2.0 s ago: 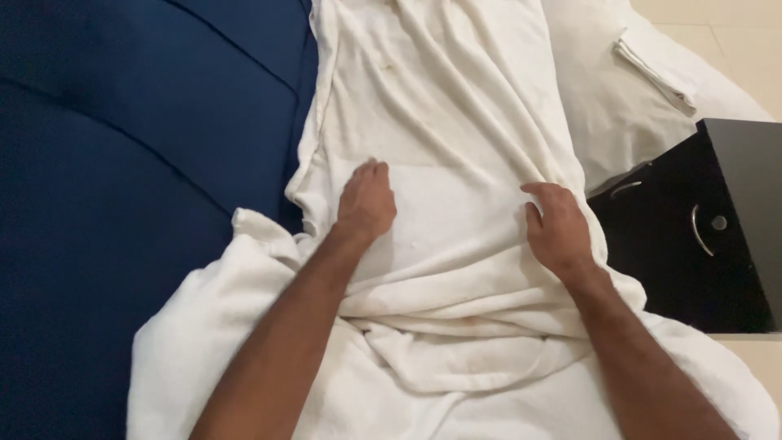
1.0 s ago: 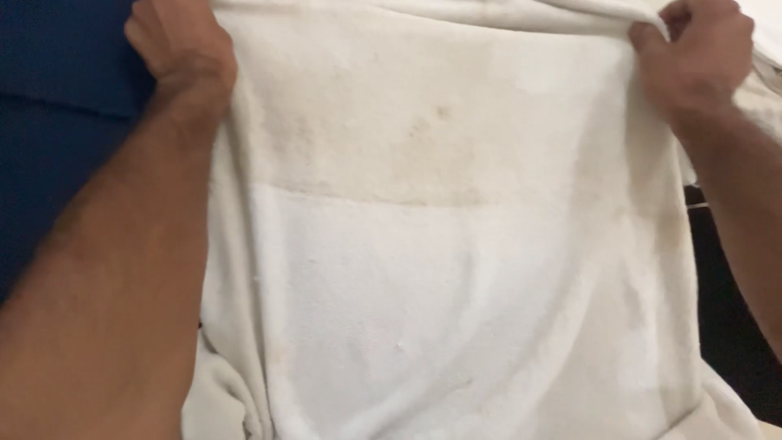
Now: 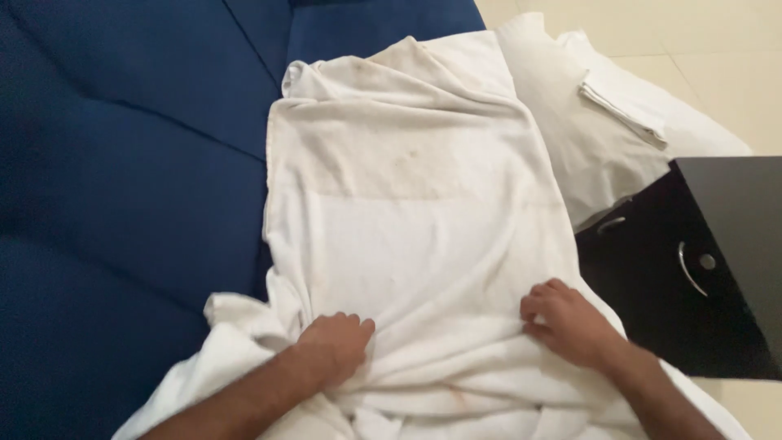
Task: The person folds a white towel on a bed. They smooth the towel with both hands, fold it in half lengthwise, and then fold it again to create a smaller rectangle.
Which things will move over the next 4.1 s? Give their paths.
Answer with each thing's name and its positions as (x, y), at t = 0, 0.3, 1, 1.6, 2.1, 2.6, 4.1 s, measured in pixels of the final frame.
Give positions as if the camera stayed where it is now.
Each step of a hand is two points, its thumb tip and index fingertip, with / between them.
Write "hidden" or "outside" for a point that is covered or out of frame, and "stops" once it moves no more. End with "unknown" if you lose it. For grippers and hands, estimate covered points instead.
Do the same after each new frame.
white stained towel: (422, 238) (420, 247) (412, 253) (407, 258) (402, 253) (410, 251) (405, 245)
left hand: (363, 361)/(363, 339) (363, 374)/(353, 368) (292, 268)/(271, 275) (210, 311)/(206, 307) (294, 290)/(291, 270) (309, 337)/(311, 331) (340, 262)/(300, 234)
right hand: (526, 331)/(527, 320) (567, 358)/(567, 349) (485, 301)/(489, 281) (488, 308)/(482, 281) (461, 322)/(468, 315) (507, 348)/(519, 344) (457, 275)/(472, 229)

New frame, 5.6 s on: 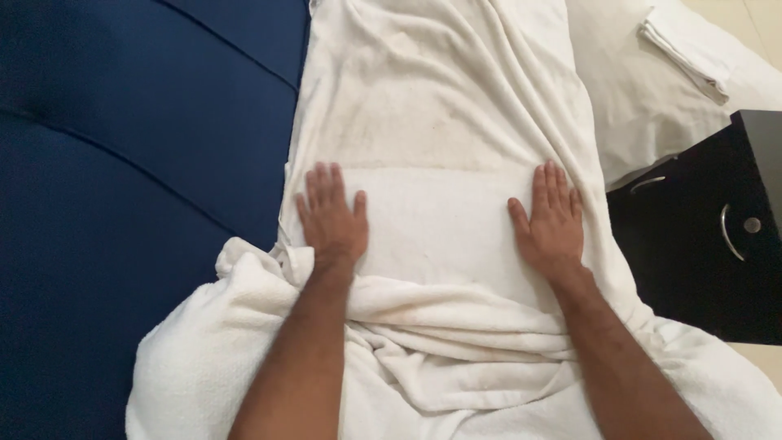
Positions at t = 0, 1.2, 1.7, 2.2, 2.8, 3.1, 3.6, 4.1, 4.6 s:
left hand: (368, 195)/(339, 163) (348, 196)/(301, 177) (439, 266)/(396, 210) (392, 302)/(351, 267) (356, 214)/(356, 214) (366, 203)/(321, 177) (379, 208)/(335, 180) (430, 233)/(406, 190) (417, 226)/(394, 191)
right hand: (513, 203)/(543, 167) (479, 214)/(513, 176) (451, 277)/(476, 220) (454, 302)/(481, 243) (484, 261)/(489, 230) (502, 232)/(526, 189) (555, 202)/(583, 176) (612, 177)/(626, 176) (551, 198)/(579, 165)

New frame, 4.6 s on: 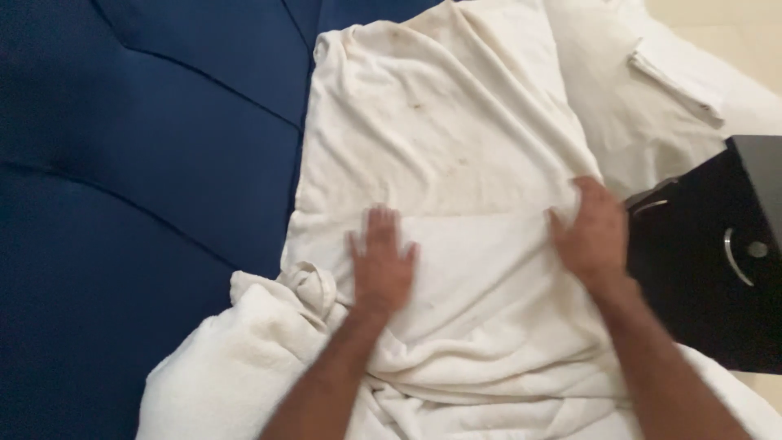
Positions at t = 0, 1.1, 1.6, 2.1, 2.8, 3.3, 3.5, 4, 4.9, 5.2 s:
left hand: (414, 247)/(390, 212) (342, 288)/(336, 283) (360, 276)/(365, 276) (401, 241)/(367, 206) (380, 238)/(337, 212) (414, 234)/(392, 197) (387, 225)/(352, 196) (393, 235)/(348, 213) (381, 231)/(339, 209) (455, 258)/(437, 218)
right hand: (548, 214)/(574, 180) (613, 269)/(626, 265) (610, 267)/(624, 242) (485, 256)/(504, 209) (516, 230)/(555, 197) (485, 238)/(505, 191) (498, 228)/(525, 185) (526, 224)/(564, 191) (523, 232)/(554, 197) (486, 244)/(509, 201)

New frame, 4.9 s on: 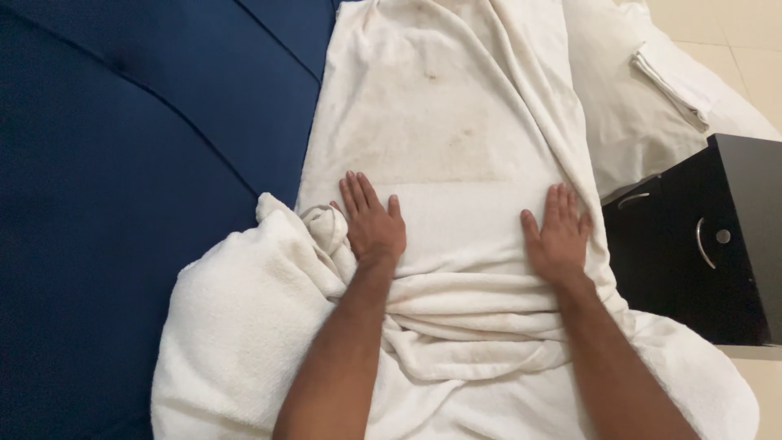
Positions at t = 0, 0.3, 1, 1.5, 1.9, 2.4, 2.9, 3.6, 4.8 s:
left hand: (395, 198)/(358, 173) (461, 230)/(449, 191) (417, 203)/(389, 173) (475, 233)/(472, 196) (425, 200)/(408, 165) (395, 184)/(358, 158) (365, 174)/(332, 148) (403, 169)/(387, 134) (372, 183)/(332, 158)
right hand: (525, 214)/(556, 186) (491, 221)/(516, 184) (504, 218)/(535, 182) (479, 226)/(485, 188) (497, 212)/(519, 173) (504, 202)/(532, 168) (511, 189)/(538, 156) (503, 181)/(518, 146) (548, 204)/(579, 178)

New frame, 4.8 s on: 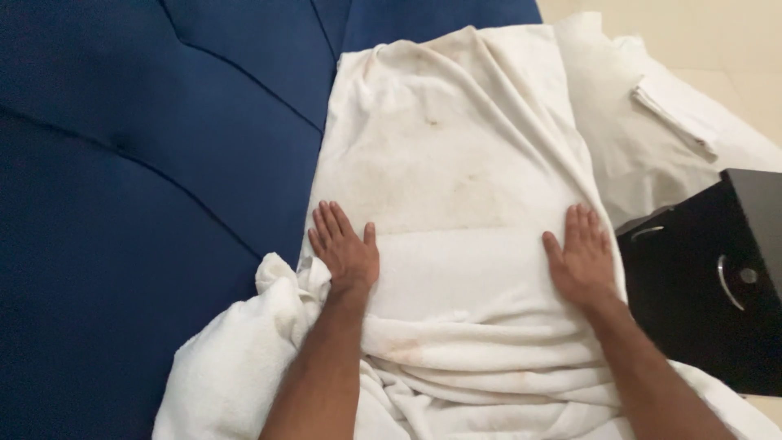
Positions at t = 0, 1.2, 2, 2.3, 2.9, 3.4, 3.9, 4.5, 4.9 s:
white stained towel: (462, 242) (477, 250) (468, 263) (465, 263) (469, 258) (467, 260) (468, 263) (470, 267) (469, 259)
left hand: (371, 225)/(331, 203) (354, 277)/(350, 275) (319, 237)/(297, 224) (328, 269)/(309, 255) (367, 248)/(370, 224) (360, 219)/(331, 192) (399, 223)/(380, 191) (355, 217)/(319, 194) (446, 263)/(440, 224)
right hand: (547, 235)/(576, 207) (624, 236)/(636, 234) (536, 256)/(548, 228) (524, 263)/(544, 222) (527, 246)/(561, 214) (508, 242)/(532, 206) (496, 243)/(516, 204) (530, 226)/(559, 196) (458, 263)/(466, 221)

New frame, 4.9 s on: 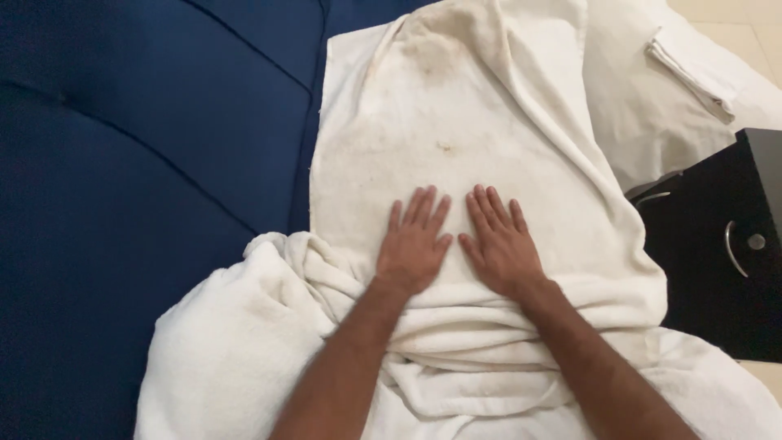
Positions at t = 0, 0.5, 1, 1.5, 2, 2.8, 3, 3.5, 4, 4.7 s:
left hand: (451, 236)/(445, 197) (365, 209)/(322, 189) (458, 241)/(453, 201) (384, 197)/(352, 170) (446, 198)/(441, 163) (414, 181)/(390, 149) (438, 187)/(434, 151) (373, 153)/(348, 126) (369, 180)/(335, 154) (376, 212)/(335, 186)
right hand: (463, 237)/(472, 194) (519, 221)/(552, 189) (463, 241)/(469, 199) (505, 215)/(529, 181) (474, 204)/(487, 164) (498, 188)/(509, 153) (480, 182)/(490, 144) (494, 156)/(516, 121) (505, 180)/(534, 147) (513, 235)/(548, 200)

